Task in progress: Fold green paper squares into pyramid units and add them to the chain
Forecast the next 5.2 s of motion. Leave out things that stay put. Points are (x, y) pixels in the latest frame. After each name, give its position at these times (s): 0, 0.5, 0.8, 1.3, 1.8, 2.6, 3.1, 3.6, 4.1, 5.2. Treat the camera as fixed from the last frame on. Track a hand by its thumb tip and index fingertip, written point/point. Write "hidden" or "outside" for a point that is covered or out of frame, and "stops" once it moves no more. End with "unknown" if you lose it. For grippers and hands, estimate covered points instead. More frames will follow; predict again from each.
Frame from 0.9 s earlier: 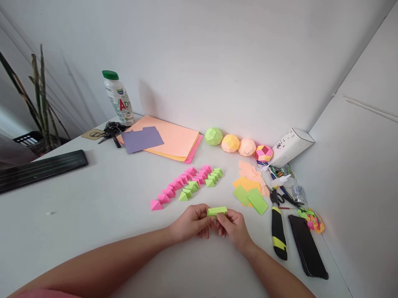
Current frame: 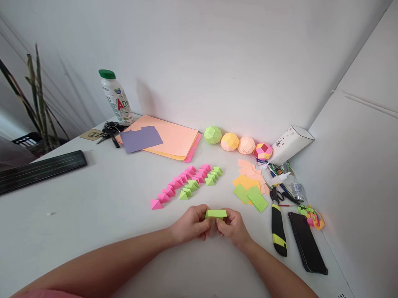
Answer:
green paper square: (216, 214) (215, 212) (220, 211) (216, 210) (216, 211) (214, 223) stops
left hand: (213, 222)/(210, 222) (211, 220)/(210, 220) (212, 215)/(206, 217) (213, 208)/(206, 209) (213, 210)/(217, 206) (214, 214)/(212, 214) (213, 218)/(222, 210) (214, 223)/(224, 218) (212, 228)/(224, 217) (216, 225)/(219, 228)
right hand: (216, 220)/(217, 222) (216, 216)/(215, 218) (220, 212)/(220, 218) (223, 210)/(223, 219) (223, 215)/(218, 207) (216, 220)/(223, 229) (217, 219)/(224, 228) (218, 220)/(221, 223) (218, 219)/(223, 223) (220, 219)/(220, 220)

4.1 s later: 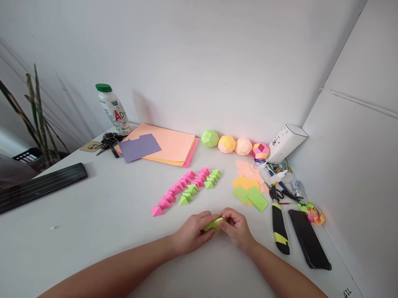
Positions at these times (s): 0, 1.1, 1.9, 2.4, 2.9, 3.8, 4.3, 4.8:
left hand: (213, 230)/(225, 219) (217, 227)/(221, 230) (216, 221)/(215, 223) (217, 219)/(215, 220) (216, 217)/(211, 220) (214, 218)/(206, 222) (213, 217)/(206, 222) (215, 223)/(209, 224)
right hand: (219, 221)/(224, 224) (220, 221)/(221, 221) (219, 220)/(219, 217) (219, 220)/(215, 218) (219, 219)/(216, 220) (219, 219)/(215, 222) (219, 219)/(216, 221) (217, 221)/(215, 225)

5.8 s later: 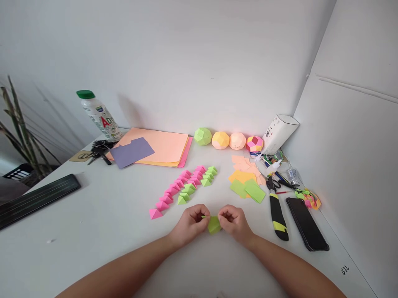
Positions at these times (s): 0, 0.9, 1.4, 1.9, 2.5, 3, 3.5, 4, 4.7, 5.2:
green paper square: (214, 224) (213, 223) (214, 225) (213, 214) (211, 216) (212, 214) (213, 214) (214, 218) (213, 221) (213, 222)
left hand: (213, 220)/(208, 222) (213, 214)/(209, 214) (213, 217)/(209, 219) (209, 208)/(206, 205) (209, 210)/(203, 210) (209, 211)/(211, 203) (211, 216)/(217, 205) (214, 218)/(222, 220) (212, 221)/(216, 228) (212, 221)/(215, 228)
right hand: (218, 219)/(220, 222) (216, 216)/(214, 219) (216, 217)/(214, 222) (221, 210)/(215, 208) (216, 216)/(214, 202) (215, 217)/(217, 216) (217, 215)/(222, 222) (217, 214)/(219, 209) (217, 215)/(219, 217) (220, 214)/(220, 217)

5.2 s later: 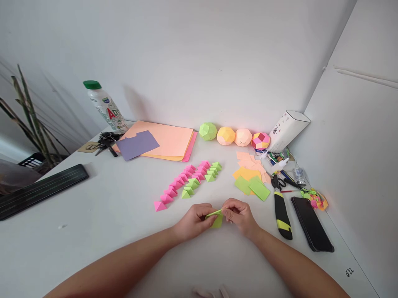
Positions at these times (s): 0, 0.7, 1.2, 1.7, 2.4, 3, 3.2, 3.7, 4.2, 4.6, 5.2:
green paper square: (216, 218) (217, 216) (216, 217) (216, 216) (217, 219) (218, 217) (217, 220) (217, 216) (217, 216) (218, 213) (220, 207)
left hand: (216, 217)/(219, 223) (219, 215)/(221, 215) (219, 211)/(218, 216) (215, 208)/(212, 215) (218, 213)/(214, 217) (215, 213)/(212, 213) (217, 215)/(214, 218) (214, 213)/(209, 213) (215, 206)/(211, 211) (214, 202)/(211, 208) (214, 202)/(213, 206)
right hand: (224, 210)/(224, 213) (224, 207)/(222, 212) (220, 213)/(217, 212) (220, 211)/(217, 212) (219, 212)/(218, 215) (224, 210)/(226, 214) (220, 214)/(221, 217) (229, 204)/(229, 209) (226, 204)/(228, 211) (229, 203)/(229, 210) (225, 207)/(227, 212)

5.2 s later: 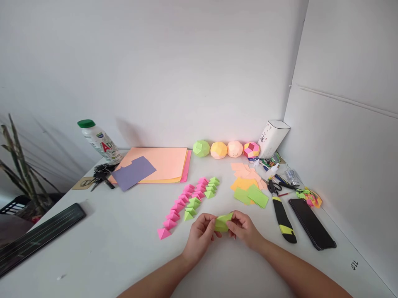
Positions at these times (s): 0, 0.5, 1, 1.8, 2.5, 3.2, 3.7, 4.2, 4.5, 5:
left hand: (216, 218)/(216, 223) (218, 221)/(221, 219) (224, 231)/(221, 214) (217, 225)/(214, 226) (218, 228)/(222, 215) (220, 229)/(225, 220) (222, 228)/(230, 229) (222, 231)/(229, 234) (222, 231)/(228, 235) (222, 231)/(228, 237)

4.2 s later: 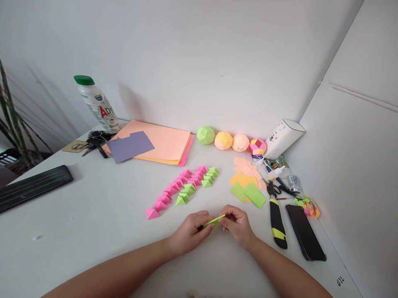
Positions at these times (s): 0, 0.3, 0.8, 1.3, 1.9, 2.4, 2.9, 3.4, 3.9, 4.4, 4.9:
green paper square: (215, 220) (215, 221) (214, 221) (214, 220) (215, 221) (214, 222) (215, 223) (216, 223) (215, 222) (215, 227) (213, 228)
left hand: (214, 224)/(220, 228) (214, 224)/(219, 230) (214, 224)/(218, 231) (213, 223)/(214, 232) (212, 221)/(216, 224) (213, 219)/(211, 226) stops
right hand: (220, 219)/(221, 219) (220, 218)/(222, 218) (221, 218)/(223, 220) (224, 213)/(224, 220) (220, 216)/(220, 218) (218, 220)/(217, 221) (218, 219)/(218, 222) (219, 218)/(218, 221) (219, 217)/(220, 221) (216, 222)/(215, 225) (215, 222)/(216, 227)

